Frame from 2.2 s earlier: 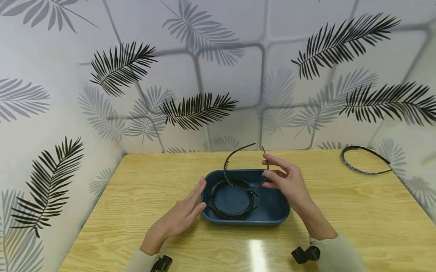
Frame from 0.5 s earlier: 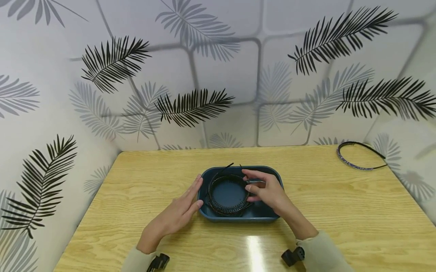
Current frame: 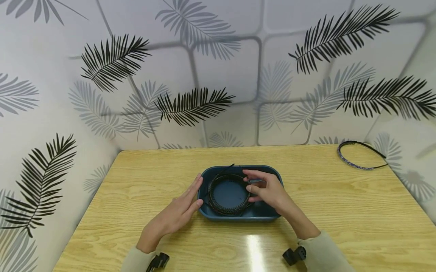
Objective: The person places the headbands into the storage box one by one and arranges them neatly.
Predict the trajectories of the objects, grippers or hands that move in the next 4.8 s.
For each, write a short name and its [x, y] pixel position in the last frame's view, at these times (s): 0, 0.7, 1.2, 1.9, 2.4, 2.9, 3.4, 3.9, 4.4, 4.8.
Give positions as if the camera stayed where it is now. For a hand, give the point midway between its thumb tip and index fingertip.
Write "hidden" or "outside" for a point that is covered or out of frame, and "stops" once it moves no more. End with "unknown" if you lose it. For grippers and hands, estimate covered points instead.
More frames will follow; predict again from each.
right hand: [244, 176] [244, 176] [243, 179] [243, 182] [243, 182] [246, 178] [259, 168] [281, 157] [296, 154] [309, 154]

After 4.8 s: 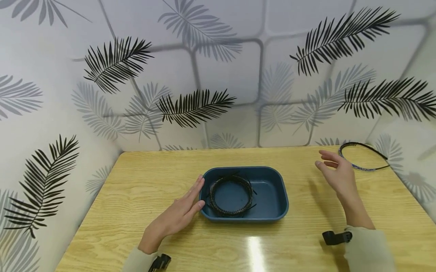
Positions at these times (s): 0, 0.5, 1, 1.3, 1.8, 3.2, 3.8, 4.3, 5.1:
blue beaded headband: [363, 156] [363, 156] [363, 156] [364, 156] [356, 156] [333, 158] [325, 152] [317, 149] [308, 147]
right hand: [310, 155] [328, 157] [343, 161] [343, 161] [340, 164] [339, 158] [332, 153] [325, 151] [314, 149]

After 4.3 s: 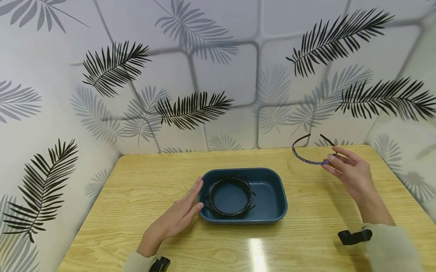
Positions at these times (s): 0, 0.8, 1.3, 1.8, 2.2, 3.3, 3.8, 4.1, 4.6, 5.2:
blue beaded headband: [314, 150] [304, 148] [295, 146] [282, 148] [278, 147] [255, 155] [244, 163] [241, 165] [235, 174] [233, 177]
right hand: [323, 151] [312, 149] [305, 147] [293, 148] [289, 149] [269, 156] [260, 162] [256, 165] [251, 171] [248, 174]

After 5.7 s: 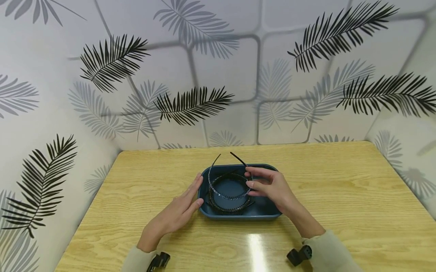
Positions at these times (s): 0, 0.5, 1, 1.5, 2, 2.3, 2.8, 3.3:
blue beaded headband: [230, 177] [228, 183] [229, 187] [230, 188] [229, 192] stops
right hand: [246, 173] [244, 176] [243, 178] [244, 180] stops

